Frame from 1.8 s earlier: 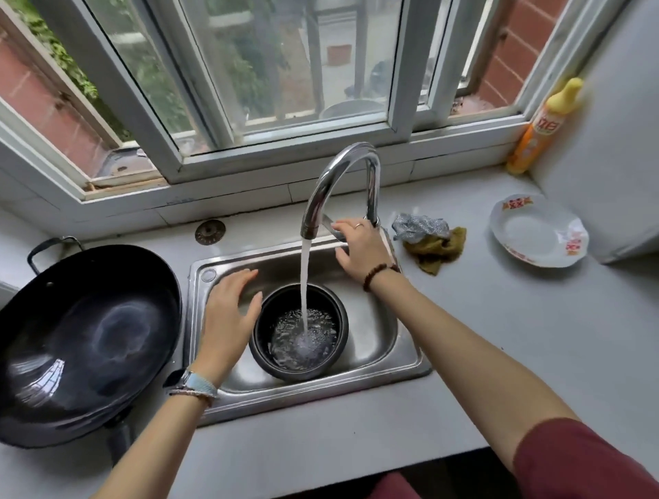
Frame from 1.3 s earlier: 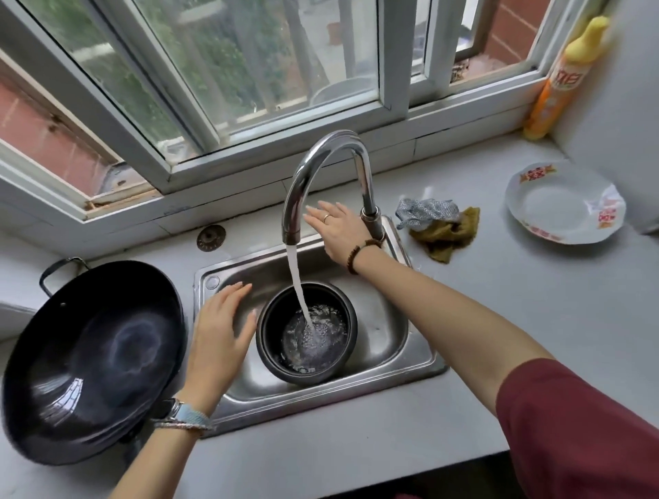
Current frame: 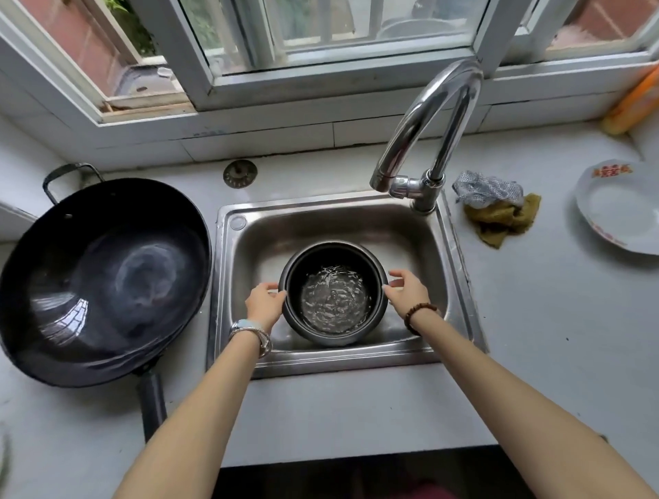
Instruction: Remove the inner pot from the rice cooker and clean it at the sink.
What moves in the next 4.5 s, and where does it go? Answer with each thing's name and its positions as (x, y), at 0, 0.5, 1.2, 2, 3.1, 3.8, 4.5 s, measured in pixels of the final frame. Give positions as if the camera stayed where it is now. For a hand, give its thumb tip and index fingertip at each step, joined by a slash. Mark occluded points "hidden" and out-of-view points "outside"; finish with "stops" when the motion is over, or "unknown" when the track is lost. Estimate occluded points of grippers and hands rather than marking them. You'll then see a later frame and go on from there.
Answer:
black and gold rice cooker inner pot: (334, 293) (337, 283) (324, 282) (326, 302) (316, 275) (298, 259) (263, 262)
left hand: (285, 293)/(281, 289) (285, 296)/(280, 286) (260, 275)/(257, 259) (270, 266)/(262, 259) (320, 196)/(313, 196) (341, 165)/(335, 162) (333, 176)/(328, 158)
right hand: (383, 287)/(390, 275) (391, 278)/(391, 262) (382, 290)/(387, 275) (390, 312)/(392, 305) (360, 328)/(361, 323) (317, 317)/(314, 315) (270, 317)/(268, 312)

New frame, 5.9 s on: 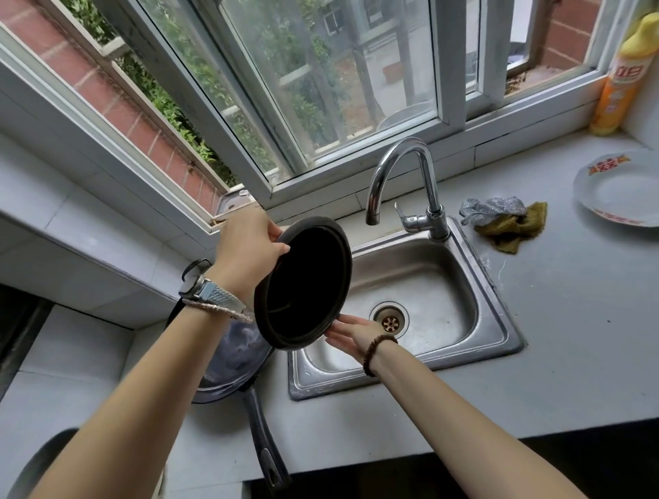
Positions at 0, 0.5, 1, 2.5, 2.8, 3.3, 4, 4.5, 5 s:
black and gold rice cooker inner pot: (303, 283) (280, 254) (280, 275) (302, 281) (307, 287) (306, 283) (297, 284) (280, 326) (126, 431)
left hand: (288, 245)/(283, 238) (262, 290)/(256, 280) (247, 330)/(241, 330) (261, 326)/(247, 331) (265, 327)/(252, 331) (265, 324)/(252, 328) (249, 335)/(245, 335) (241, 379)/(241, 382) outside
right hand: (332, 326)/(332, 319) (351, 278)/(355, 245) (355, 271)/(355, 253) (378, 283)/(382, 284) (380, 286)/(383, 284) (377, 275)/(386, 274) (375, 271)/(373, 267) (338, 285)/(332, 280) (183, 371)/(180, 364)

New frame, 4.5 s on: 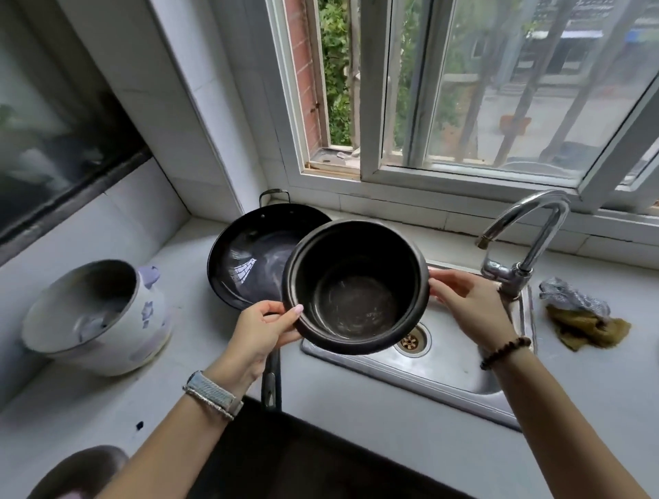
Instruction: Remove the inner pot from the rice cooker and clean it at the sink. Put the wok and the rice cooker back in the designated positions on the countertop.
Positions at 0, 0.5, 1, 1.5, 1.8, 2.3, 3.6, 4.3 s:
black and gold rice cooker inner pot: (355, 286) (206, 291) (19, 298) (41, 283) (57, 291) (77, 299) stops
black wok with long handle: (264, 255) (264, 255) (264, 255) (264, 255) (264, 255) (264, 255) (264, 255) (250, 254)
left hand: (300, 308)/(293, 311) (137, 324)/(134, 332) outside outside outside (17, 329)/(21, 337) (91, 317)/(106, 314) (276, 323)/(281, 337)
right hand: (427, 282)/(423, 275) (273, 272)/(275, 266) (90, 268)/(119, 270) (94, 253)/(105, 258) (113, 265)/(125, 270) (127, 277)/(135, 273) (194, 282)/(196, 277) (266, 354)/(278, 351)

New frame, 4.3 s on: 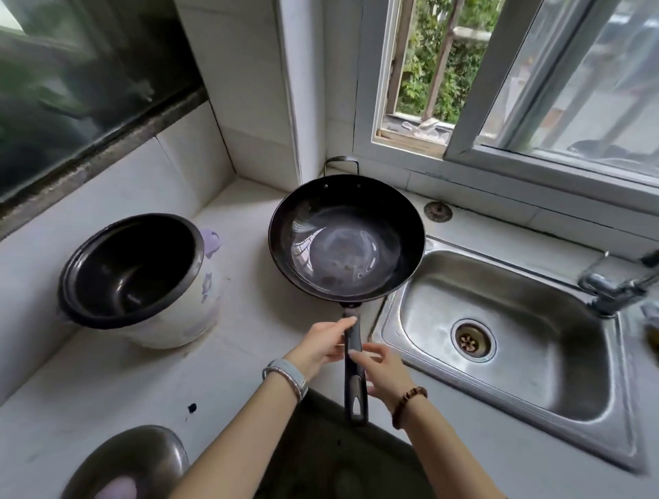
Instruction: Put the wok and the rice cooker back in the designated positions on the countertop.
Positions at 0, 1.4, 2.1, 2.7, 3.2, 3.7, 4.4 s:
black wok with long handle: (347, 239) (353, 237) (424, 324) outside hidden hidden hidden
left hand: (358, 318)/(358, 333) (361, 372)/(360, 388) outside unknown
right hand: (348, 353)/(357, 349) (326, 397)/(334, 376) outside outside unknown

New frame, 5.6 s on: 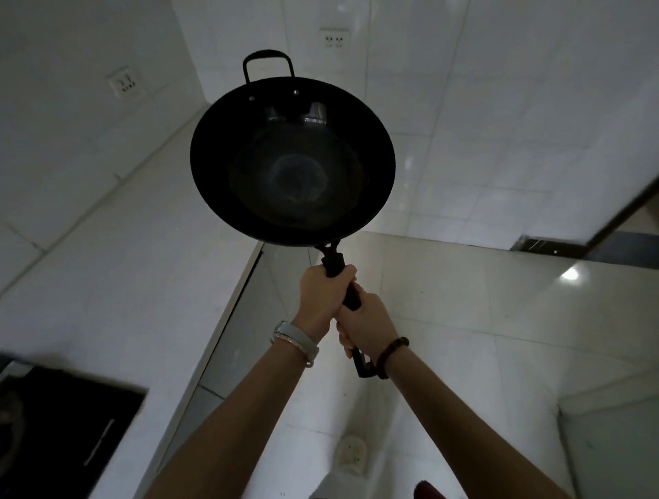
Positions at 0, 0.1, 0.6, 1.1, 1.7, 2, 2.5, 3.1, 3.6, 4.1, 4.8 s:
black wok with long handle: (292, 162) (300, 147) (325, 115) (323, 98) (276, 82) (263, 73) (254, 77) (242, 97) (232, 101) (228, 105) (226, 107)
left hand: (353, 268)/(352, 278) (354, 250)/(353, 260) (376, 197)/(375, 205) (385, 153)/(388, 159) (337, 120)/(340, 123) (321, 106)/(322, 108) (309, 99)/(311, 102) (291, 104)/(294, 104) (278, 107)/(280, 107) (274, 110)/(276, 111) (274, 111)/(278, 115)
right hand: (330, 303)/(332, 308) (331, 281)/(333, 284) (363, 223)/(363, 225) (385, 171)/(389, 172) (339, 134)/(339, 135) (322, 117)/(322, 117) (313, 104)/(311, 102) (298, 106)/(297, 107) (284, 109)/(284, 110) (278, 112)/(279, 112) (280, 117)/(282, 120)

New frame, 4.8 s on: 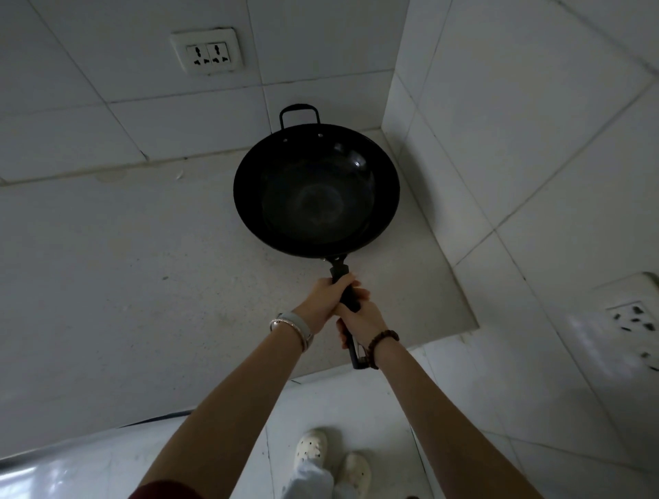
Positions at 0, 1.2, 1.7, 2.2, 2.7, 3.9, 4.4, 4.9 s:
left hand: (354, 277)/(359, 285) (389, 279)/(381, 277) (360, 291)/(352, 270) (224, 398)/(210, 358) outside unknown
right hand: (334, 305)/(332, 310) (406, 308)/(412, 293) (415, 296)/(421, 273) (356, 374)/(367, 312) outside/(121, 451) unknown

